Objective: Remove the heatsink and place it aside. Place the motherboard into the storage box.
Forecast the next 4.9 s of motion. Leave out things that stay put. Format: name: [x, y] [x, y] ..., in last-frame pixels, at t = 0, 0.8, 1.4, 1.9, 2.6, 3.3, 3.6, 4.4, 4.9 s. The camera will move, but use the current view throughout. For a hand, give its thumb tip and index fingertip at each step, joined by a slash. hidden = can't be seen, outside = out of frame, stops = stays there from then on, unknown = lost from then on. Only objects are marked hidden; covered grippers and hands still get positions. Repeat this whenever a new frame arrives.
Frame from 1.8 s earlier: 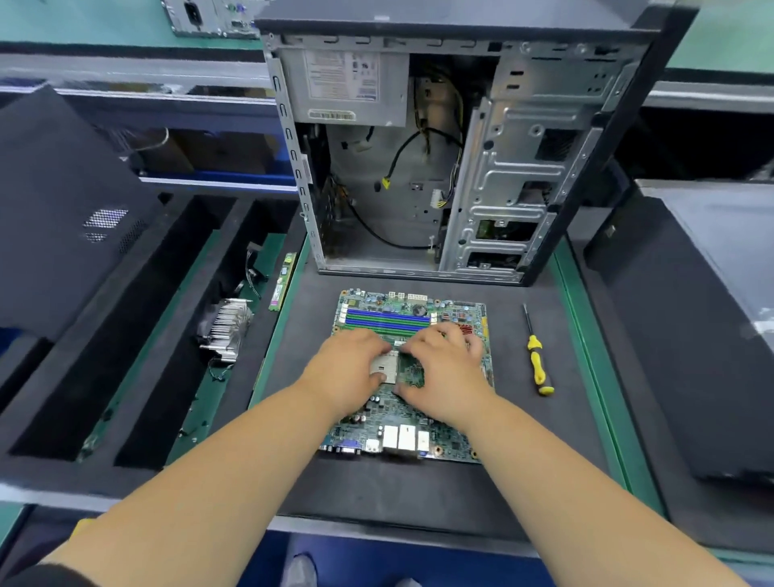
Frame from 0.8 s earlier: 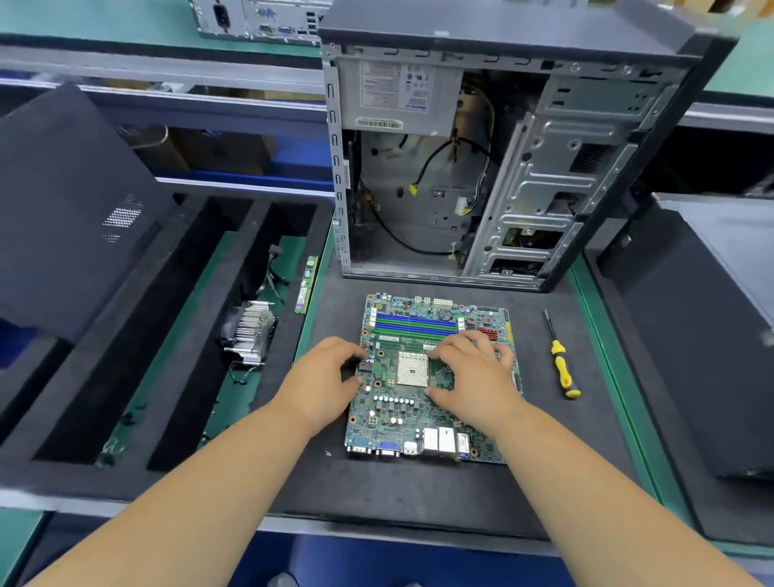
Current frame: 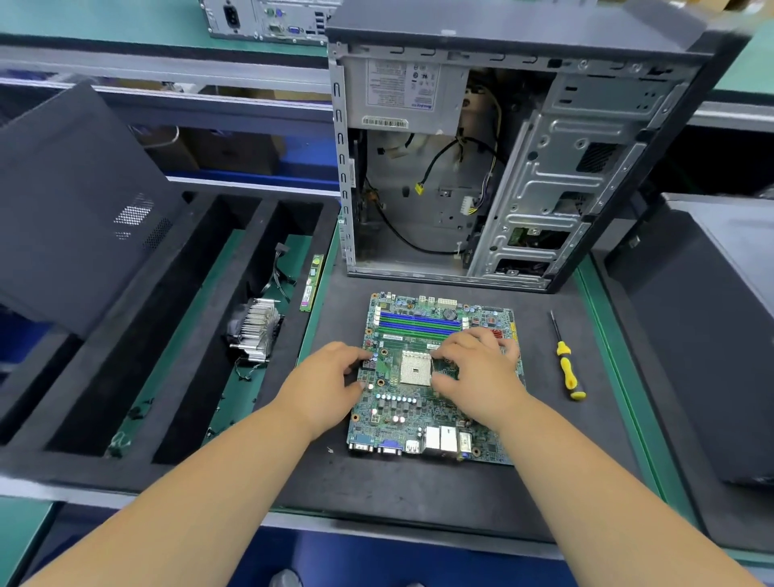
green motherboard: [438, 373] [438, 373] [438, 373] [438, 373] [438, 377] [438, 370] [448, 363] [396, 312] [235, 298]
left hand: [362, 381]/[372, 350] [390, 371]/[405, 354] [368, 371]/[374, 356] [367, 370]/[375, 358] [376, 344]/[368, 322] [387, 328]/[373, 325] [400, 317]/[391, 296] [336, 277]/[353, 250] [177, 268]/[198, 237]
right hand: [433, 369]/[429, 353] [424, 386]/[428, 349] [422, 385]/[429, 348] [420, 384]/[431, 350] [523, 354]/[521, 354] [506, 353]/[519, 344] [507, 353]/[521, 350] [472, 315]/[469, 317] [361, 302]/[362, 312]

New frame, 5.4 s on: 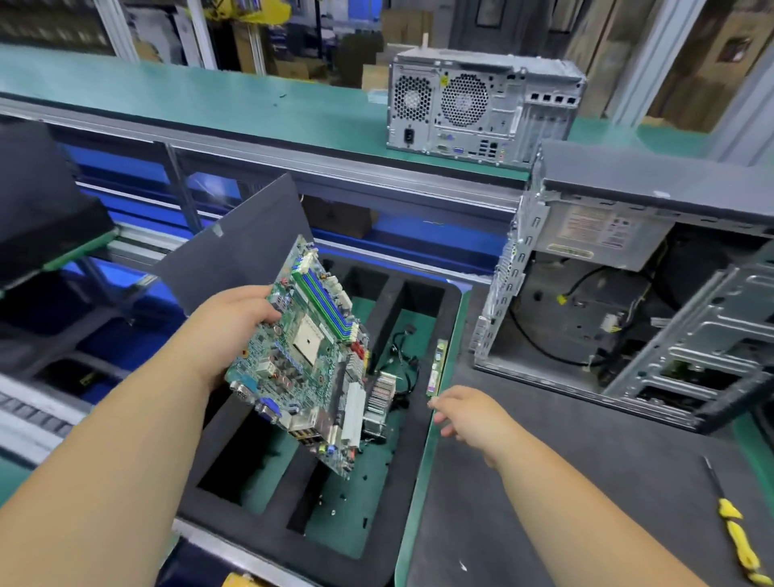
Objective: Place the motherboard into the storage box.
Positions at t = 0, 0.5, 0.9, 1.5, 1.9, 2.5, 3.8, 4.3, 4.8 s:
green motherboard: [310, 357] [278, 353] [283, 369] [273, 381] [276, 381] [265, 378] stops
yellow-handled screwdriver: [732, 520] [732, 520] [732, 520] [732, 520] [732, 520] [732, 520] [701, 513] [477, 563] outside
left hand: [278, 310]/[296, 288] [263, 309]/[291, 295] [263, 337]/[276, 320] [235, 356]/[235, 342] [258, 348]/[246, 314] [418, 399]/[446, 350] [624, 534]/[643, 512] [445, 498]/[452, 482] [217, 565]/[236, 561]
right hand: [436, 398]/[431, 407] [391, 374]/[386, 382] [383, 384]/[380, 389] [373, 394]/[368, 401] [380, 400]/[376, 406] [486, 407]/[497, 384] [696, 509]/[703, 507] [471, 578]/[476, 562] outside

